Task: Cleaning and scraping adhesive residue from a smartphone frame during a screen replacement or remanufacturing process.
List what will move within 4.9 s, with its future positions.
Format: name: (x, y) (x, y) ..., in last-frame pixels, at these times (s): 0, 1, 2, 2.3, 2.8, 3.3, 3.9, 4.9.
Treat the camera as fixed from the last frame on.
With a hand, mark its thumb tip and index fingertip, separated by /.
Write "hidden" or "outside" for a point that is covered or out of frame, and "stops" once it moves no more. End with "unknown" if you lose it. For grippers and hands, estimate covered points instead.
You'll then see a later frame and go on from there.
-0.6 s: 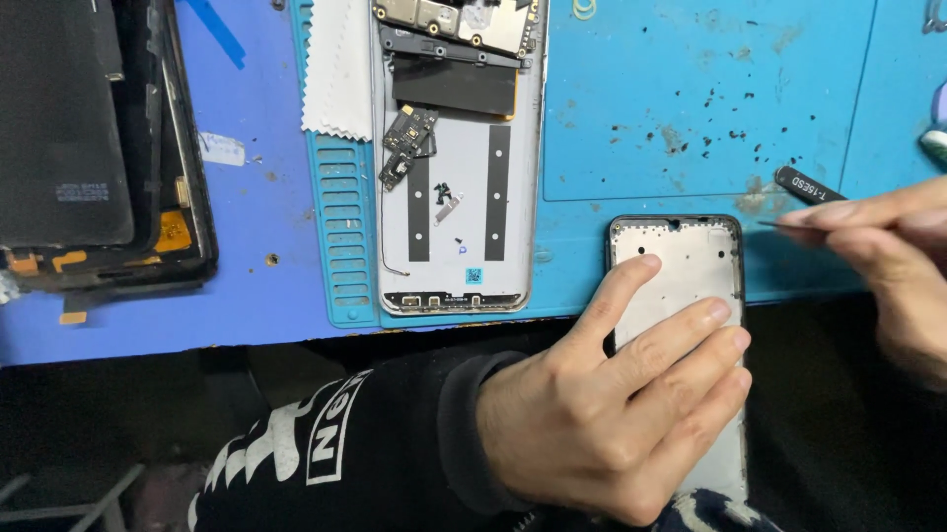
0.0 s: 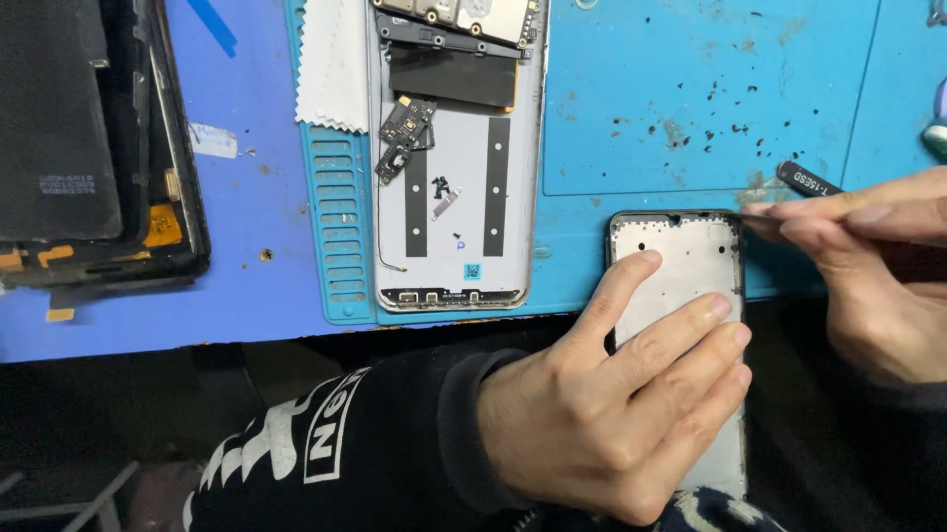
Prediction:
metal scraper knife: (769, 220) (755, 225) (907, 138) stops
black ESD tweezers: (814, 183) (814, 183) (858, 219) outside (860, 267) (859, 325) (900, 216) (875, 202)
smartphone frame with silver plate: (678, 347) (675, 347) (696, 359) (689, 355) (684, 349) stops
left hand: (704, 414)/(724, 358) (712, 418)/(725, 361) (726, 417)/(756, 373) (719, 413)/(748, 369) (713, 416)/(744, 367) (715, 410)/(737, 363) stops
right hand: (818, 215)/(826, 220) (791, 216)/(814, 244) (868, 249)/(875, 199) outside/(891, 216) (852, 249)/(858, 242) (806, 299)/(800, 260) (909, 237)/(914, 225) (860, 206)/(865, 197)

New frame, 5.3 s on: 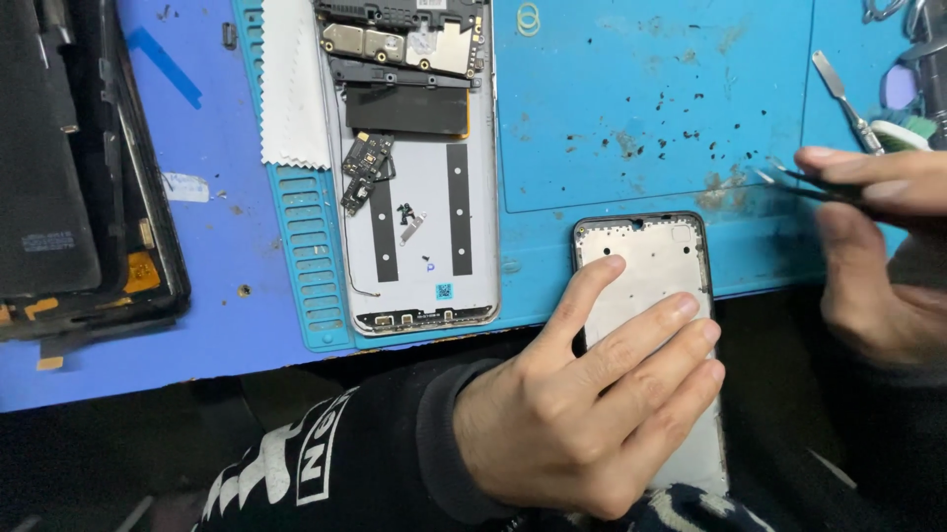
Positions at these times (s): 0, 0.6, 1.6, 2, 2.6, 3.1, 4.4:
black ESD tweezers: (858, 198) (869, 225) (814, 266) (802, 287) (780, 240) (799, 268) (770, 220)
smartphone frame with silver plate: (650, 350) (647, 350) (643, 343) (634, 343) stops
left hand: (688, 404)/(701, 359) (684, 400)/(700, 357) (679, 397)/(694, 356) (649, 400)/(663, 352) (663, 411)/(677, 356) (659, 406)/(674, 355) (657, 411)/(671, 361)
right hand: (827, 185)/(841, 172) (854, 226)/(838, 207) (762, 248)/(816, 252) (733, 258)/(780, 281) (750, 240)/(796, 257) (755, 249)/(792, 261) (748, 218)/(795, 218)

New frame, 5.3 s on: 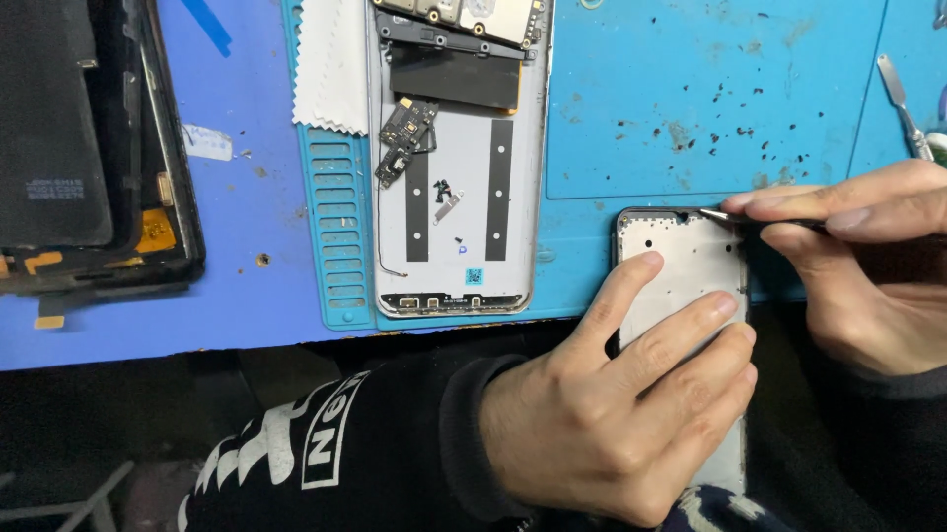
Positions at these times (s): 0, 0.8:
black ESD tweezers: (814, 225) (794, 231)
right hand: (780, 211)/(832, 217) (759, 229)/(809, 229)

